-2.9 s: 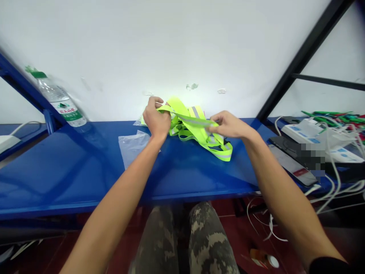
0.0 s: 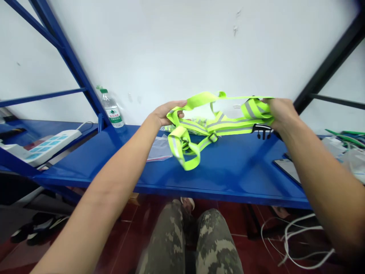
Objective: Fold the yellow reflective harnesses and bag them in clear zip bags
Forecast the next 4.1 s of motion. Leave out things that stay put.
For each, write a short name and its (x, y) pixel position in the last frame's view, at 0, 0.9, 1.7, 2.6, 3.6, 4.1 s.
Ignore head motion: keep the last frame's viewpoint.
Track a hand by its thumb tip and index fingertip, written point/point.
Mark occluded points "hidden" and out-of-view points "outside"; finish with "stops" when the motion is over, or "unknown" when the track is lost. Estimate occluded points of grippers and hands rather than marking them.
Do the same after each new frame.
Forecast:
yellow reflective harness: (212, 123) (207, 135) (211, 140) (209, 131) (194, 141) (203, 132)
right hand: (260, 103)/(262, 99) (218, 122)/(222, 117) (217, 118)/(219, 102) (233, 112)/(233, 112) (212, 154)/(208, 145) (231, 114)/(240, 111)

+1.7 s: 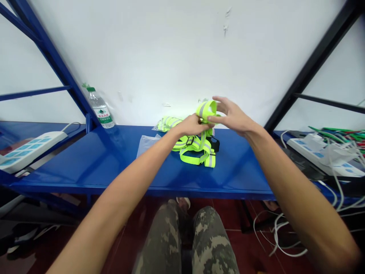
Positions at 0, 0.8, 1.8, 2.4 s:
yellow reflective harness: (202, 139) (201, 130) (185, 141) (195, 131)
left hand: (217, 125)/(211, 125) (195, 99)/(196, 108) (190, 95)/(190, 98) (185, 109)/(185, 100)
right hand: (208, 117)/(209, 101) (222, 111)/(223, 111) (203, 153)/(200, 144) (221, 113)/(229, 110)

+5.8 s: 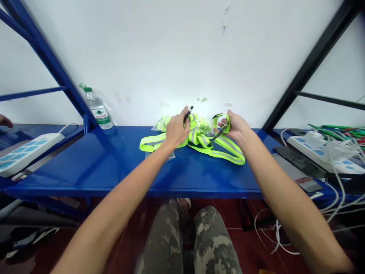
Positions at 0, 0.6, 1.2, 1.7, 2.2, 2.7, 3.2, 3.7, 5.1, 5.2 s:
yellow reflective harness: (200, 140) (196, 143) (197, 148) (199, 149) (199, 149) (198, 148) (199, 148) (205, 135) (232, 146) (231, 145)
left hand: (188, 120)/(188, 107) (211, 157)/(205, 142) (204, 148)/(196, 141) (203, 150)/(194, 138) (203, 150)/(195, 138) (202, 154)/(199, 133) (197, 133)/(197, 133) (191, 120)/(190, 119) (206, 149)/(204, 139) (202, 148)/(204, 137)
right hand: (226, 108)/(224, 115) (218, 126)/(214, 130) (205, 148)/(204, 138) (206, 145)/(208, 138) (203, 145)/(207, 139) (203, 145)/(207, 139) (211, 137)/(216, 119) (259, 105)/(265, 106) (256, 95)/(260, 94) (257, 95)/(261, 93)

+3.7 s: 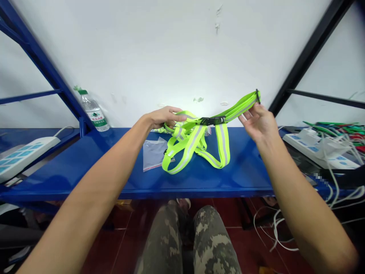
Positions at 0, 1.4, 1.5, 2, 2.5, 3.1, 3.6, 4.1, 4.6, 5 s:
yellow reflective harness: (201, 135) (228, 145) (227, 144) (214, 129) (212, 133) (199, 146) (203, 145) (209, 67) (196, 149) (191, 150)
left hand: (186, 121)/(185, 120) (202, 149)/(200, 139) (198, 148)/(200, 137) (185, 118)/(184, 113) (177, 122)/(172, 125) (167, 122)/(164, 117) (175, 129)/(181, 120) (176, 67)/(167, 64) (191, 168)/(185, 155) (205, 160)/(206, 152)
right hand: (252, 104)/(258, 105) (249, 95)/(253, 94) (250, 94)/(253, 92) (276, 93)/(279, 88) (271, 92)/(276, 89) (235, 145)/(237, 143) (230, 128)/(238, 129) unknown

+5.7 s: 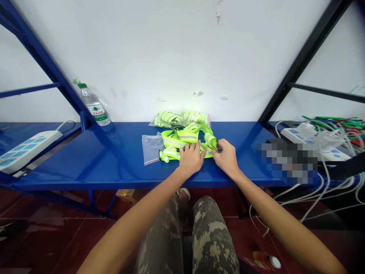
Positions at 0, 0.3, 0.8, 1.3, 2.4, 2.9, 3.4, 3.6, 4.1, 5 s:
left hand: (205, 151)/(201, 141) (202, 154)/(201, 144) (195, 157)/(196, 156) (165, 155)/(164, 147) (199, 156)/(203, 150) (201, 161)/(199, 154) (199, 156)/(198, 152) (200, 157)/(198, 151) (196, 151)/(192, 151) (196, 149)/(192, 148)
right hand: (213, 149)/(210, 146) (210, 150)/(204, 150) (202, 159)/(200, 158) (201, 159)/(196, 155) (208, 158)/(204, 153) (204, 156)/(200, 152) (207, 158)/(200, 151) (207, 155)/(200, 150) (200, 151)/(199, 154) (199, 157)/(194, 152)

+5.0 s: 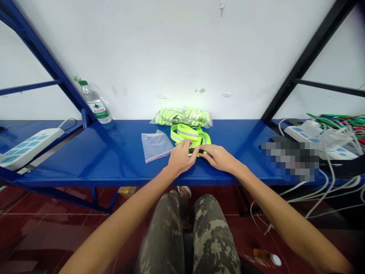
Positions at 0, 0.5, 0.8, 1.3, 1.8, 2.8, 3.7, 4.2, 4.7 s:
yellow reflective harness: (192, 139) (192, 140) (195, 140) (199, 142) (199, 143) (203, 146) (202, 143) (201, 145) (197, 145)
left hand: (197, 147)/(193, 146) (195, 142)/(192, 149) (195, 141)/(194, 145) (194, 141)/(193, 141) (202, 154)/(196, 146) (204, 145)/(200, 143) (203, 133)/(196, 135) (194, 131)/(194, 127) (165, 161)/(165, 154)
right hand: (200, 155)/(195, 150) (200, 142)/(200, 149) (200, 143)/(201, 148) (203, 158)/(200, 150) (205, 154)/(203, 144) (204, 143)/(205, 144) (200, 136)/(204, 139) (194, 150)/(195, 145) (194, 150)/(194, 143)

